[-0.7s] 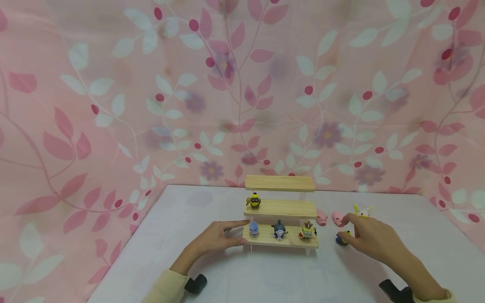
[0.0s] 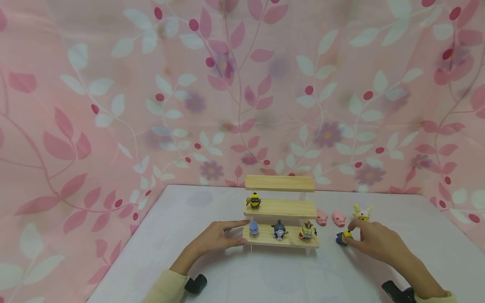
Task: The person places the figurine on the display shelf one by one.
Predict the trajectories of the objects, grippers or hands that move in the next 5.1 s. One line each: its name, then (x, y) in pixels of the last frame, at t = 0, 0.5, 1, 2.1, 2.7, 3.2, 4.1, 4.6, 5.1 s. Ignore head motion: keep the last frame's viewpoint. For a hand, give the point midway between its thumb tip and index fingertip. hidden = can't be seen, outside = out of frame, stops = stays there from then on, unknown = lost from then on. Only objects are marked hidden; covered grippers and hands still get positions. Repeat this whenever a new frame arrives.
yellow figurine with blue cape: (344, 238) (344, 238) (346, 234) (338, 218) (319, 206) (298, 202) (278, 201) stops
right hand: (347, 239) (346, 242) (349, 239) (340, 222) (321, 210) (299, 206) (278, 203) stops

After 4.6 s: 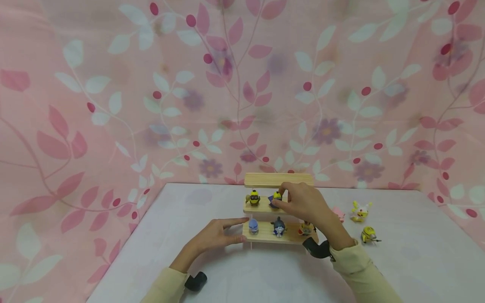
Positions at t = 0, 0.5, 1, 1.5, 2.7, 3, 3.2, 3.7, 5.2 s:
right hand: (275, 201) (276, 202) (282, 202) (292, 205) (320, 214) (329, 219) (334, 224) (345, 230) (367, 235)

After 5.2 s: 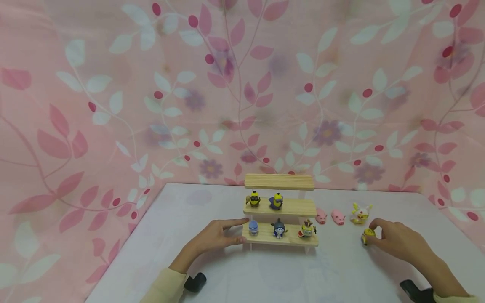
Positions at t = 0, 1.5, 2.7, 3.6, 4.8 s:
yellow figurine with golden armor: (369, 237) (358, 223) (320, 202) (304, 203) (303, 202)
right hand: (368, 237) (357, 226) (320, 204) (303, 203) (313, 202)

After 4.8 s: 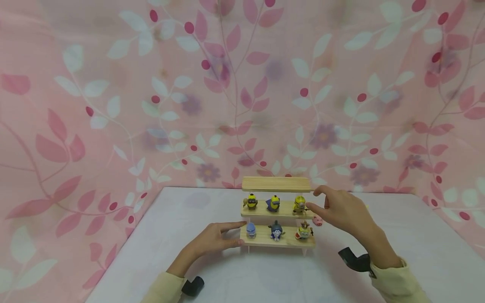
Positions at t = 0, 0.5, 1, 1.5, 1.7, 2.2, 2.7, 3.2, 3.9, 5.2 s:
pink pig figurine: (318, 221) (318, 221) (318, 221) (318, 221) (318, 221) (318, 218) (318, 218) (321, 215) (328, 207) (290, 186)
right hand: (310, 203) (320, 205) (321, 213) (317, 214) (316, 215) (316, 219) (317, 221) (319, 220) (327, 212) (289, 191)

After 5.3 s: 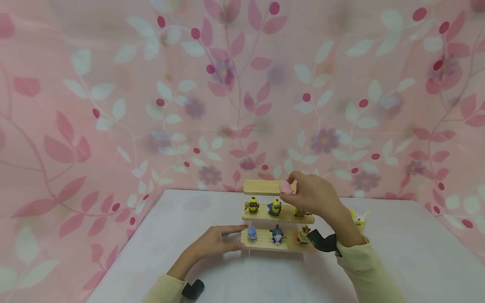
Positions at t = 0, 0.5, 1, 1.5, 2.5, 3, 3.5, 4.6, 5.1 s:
pink pig figurine: (286, 188) (265, 179) (255, 182) stops
right hand: (284, 192) (262, 183) (253, 182) (253, 187) (273, 189) (287, 198) (301, 205) (323, 218) (329, 220)

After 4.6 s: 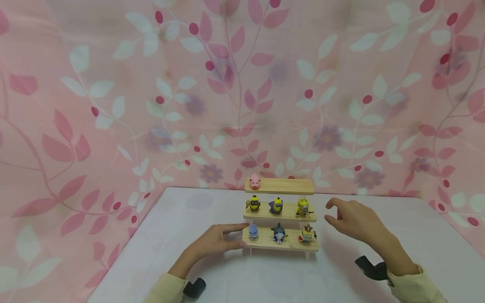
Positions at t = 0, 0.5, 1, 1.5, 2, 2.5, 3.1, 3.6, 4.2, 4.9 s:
pink pig figurine: (338, 221) (338, 221) (338, 221) (337, 221) (337, 222) (336, 218) (336, 210) (332, 201) (312, 186) (288, 178)
right hand: (326, 217) (332, 219) (334, 218) (336, 222) (336, 223) (335, 220) (334, 213) (329, 203) (309, 189) (285, 180)

